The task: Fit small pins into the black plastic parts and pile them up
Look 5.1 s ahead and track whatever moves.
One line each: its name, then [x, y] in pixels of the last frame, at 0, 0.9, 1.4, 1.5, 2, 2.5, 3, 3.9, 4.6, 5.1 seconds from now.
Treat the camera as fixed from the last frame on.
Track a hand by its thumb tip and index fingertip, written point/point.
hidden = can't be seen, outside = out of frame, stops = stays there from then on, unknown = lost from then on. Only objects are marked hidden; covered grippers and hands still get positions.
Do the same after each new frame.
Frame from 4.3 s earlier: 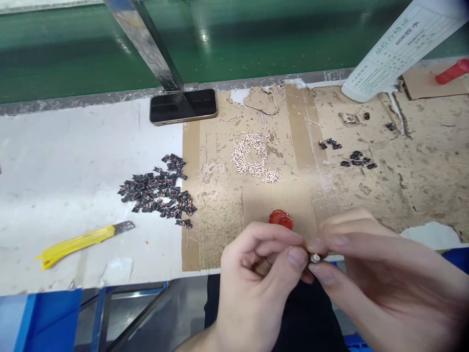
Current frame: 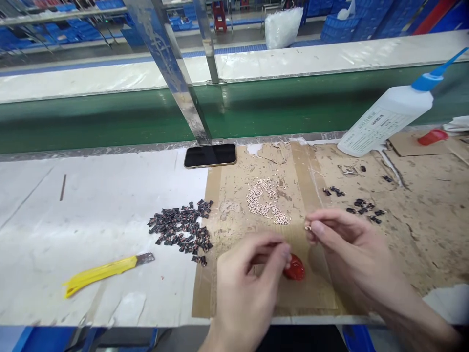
black plastic part: hidden hidden hidden hidden hidden [271, 294] [267, 288] [350, 291] [343, 292] [350, 289]
small metal pin: [307, 228] [337, 238] [336, 256] [336, 260] [344, 313] [312, 280] [302, 278] [357, 291] [348, 294] hidden
left hand: [279, 245]/[286, 245] [293, 229]/[300, 228] [328, 260]/[343, 266] [330, 262]/[340, 271] [380, 336]/[343, 326] [284, 295]/[277, 297] [273, 287]/[270, 283] [358, 286]/[341, 280] [359, 285]/[337, 287] [360, 282]/[327, 293]
right hand: [309, 226]/[304, 220] [345, 236]/[337, 235] [340, 257]/[337, 252] [341, 260]/[337, 255] [343, 312]/[346, 321] [323, 286]/[316, 281] [312, 280]/[304, 275] [354, 289]/[357, 296] [346, 292]/[350, 297] [347, 300]/[359, 290]

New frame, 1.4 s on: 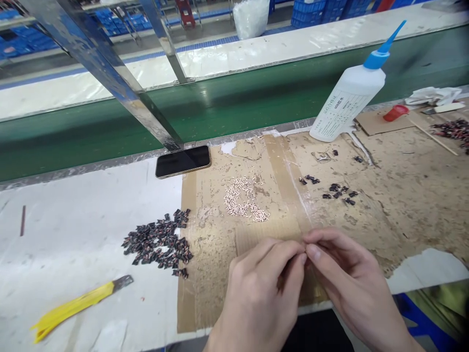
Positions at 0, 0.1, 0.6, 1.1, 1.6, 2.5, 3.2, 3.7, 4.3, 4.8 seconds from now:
black plastic part: hidden hidden hidden [249, 298] [244, 293] [318, 283] [313, 285] [318, 281] [339, 205] [342, 207]
small metal pin: [305, 249] [305, 254] [313, 307] [291, 275] [281, 273] [325, 282] [317, 286] hidden hidden hidden
left hand: [297, 254]/[312, 258] [299, 256]/[310, 264] [340, 328]/[312, 320] [259, 298]/[254, 299] [247, 291]/[245, 288] [322, 278]/[309, 274] [321, 278]/[305, 282] [317, 278]/[296, 290] [183, 216]/[188, 209] [188, 217]/[196, 217]
right hand: [309, 250]/[307, 244] [309, 253]/[307, 247] [313, 305]/[313, 315] [301, 278]/[293, 275] [292, 273]/[282, 271] [323, 279]/[325, 287] [317, 284]/[318, 289] [318, 291]/[322, 282] [347, 209]/[338, 206] [261, 213]/[255, 215]

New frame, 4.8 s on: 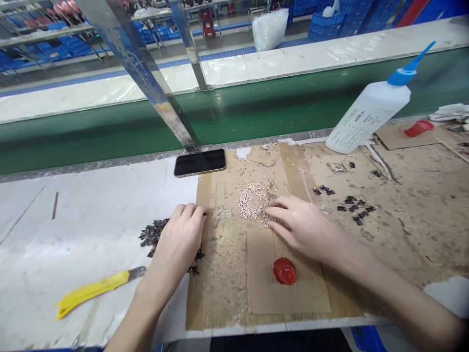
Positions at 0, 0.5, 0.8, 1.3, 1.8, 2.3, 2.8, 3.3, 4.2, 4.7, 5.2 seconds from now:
black plastic part: hidden [210, 247] [256, 255] [251, 268] [246, 279] [242, 290] [243, 288] [302, 295] [304, 293] [310, 303] [346, 218]
small metal pin: hidden hidden [298, 225] [306, 266] [306, 287] [297, 285] [298, 283] [320, 297] [311, 297] hidden hidden
left hand: [202, 215]/[208, 216] [202, 243]/[206, 246] [260, 254]/[265, 253] [295, 267]/[307, 273] [293, 288]/[306, 299] [252, 290]/[249, 286] [256, 292]/[255, 283] [303, 292]/[300, 286] [306, 292]/[298, 287] [324, 305]/[308, 299] [200, 271]/[199, 259]
right hand: [273, 219]/[267, 220] [272, 212]/[264, 216] [297, 228]/[297, 222] [306, 266]/[310, 261] [306, 287]/[306, 294] [305, 287]/[300, 287] [304, 285]/[299, 286] [321, 294]/[322, 303] [310, 298]/[309, 300] unknown

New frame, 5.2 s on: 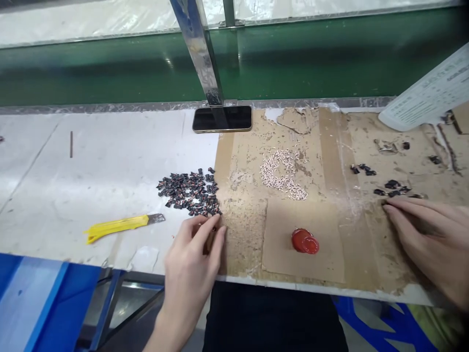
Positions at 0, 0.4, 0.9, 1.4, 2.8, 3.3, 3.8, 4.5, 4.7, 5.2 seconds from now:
small metal pin: hidden hidden hidden hidden hidden [318, 184] [336, 213] hidden hidden hidden
left hand: [219, 228]/[218, 217] [211, 226]/[221, 216] [237, 223]/[237, 226] [253, 216]/[247, 219] [255, 219]/[258, 218] [286, 218]/[287, 216] [323, 231]/[341, 224] [313, 229]/[330, 230] [315, 233]/[335, 234] [312, 244]/[339, 252]
right hand: [389, 211]/[391, 207] [301, 190]/[296, 187] [300, 186]/[296, 185] [301, 184]/[294, 186] [292, 174]/[284, 176] [316, 184]/[312, 179] [343, 219]/[339, 209] [327, 232]/[339, 225] [328, 232]/[342, 216] [330, 246]/[328, 249]

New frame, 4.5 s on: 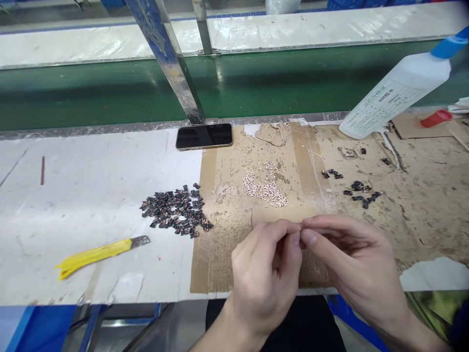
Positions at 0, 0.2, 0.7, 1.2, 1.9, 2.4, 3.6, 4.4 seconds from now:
black plastic part: hidden hidden hidden [255, 262] [255, 258] [274, 260] [300, 267] [298, 272]
small metal pin: hidden hidden hidden [305, 259] [302, 256] [302, 254] [311, 268] [303, 271]
left hand: [286, 233]/[298, 232] [288, 237]/[301, 236] [286, 247]/[305, 251] [258, 267]/[259, 259] [256, 267]/[262, 253] [273, 265]/[277, 261] [298, 275]/[302, 277] [296, 277]/[301, 289]
right hand: [298, 234]/[304, 227] [298, 234]/[305, 219] [300, 247]/[297, 250] [315, 262]/[308, 263] [312, 259]/[303, 258] [311, 256]/[302, 253] [310, 268]/[309, 272] [301, 277]/[304, 279]

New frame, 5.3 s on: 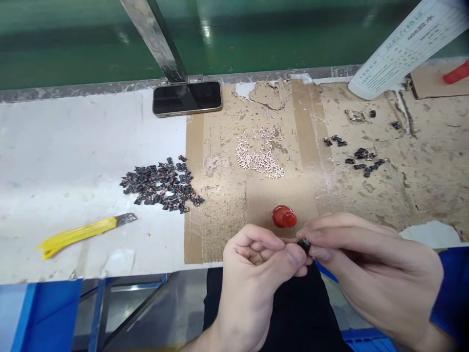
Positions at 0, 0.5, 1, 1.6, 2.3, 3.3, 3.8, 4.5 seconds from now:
black plastic part: hidden hidden [190, 193] [175, 199] hidden hidden [257, 232] [293, 235]
small metal pin: hidden hidden hidden hidden [313, 204] [313, 256] [295, 225] [312, 235]
left hand: [305, 246]/[281, 253] [243, 216]/[242, 196] [186, 196]/[195, 191] [178, 195]/[181, 187] [297, 214]/[310, 208] [295, 260]/[305, 257] [253, 243]/[255, 231] [289, 241]/[283, 239]

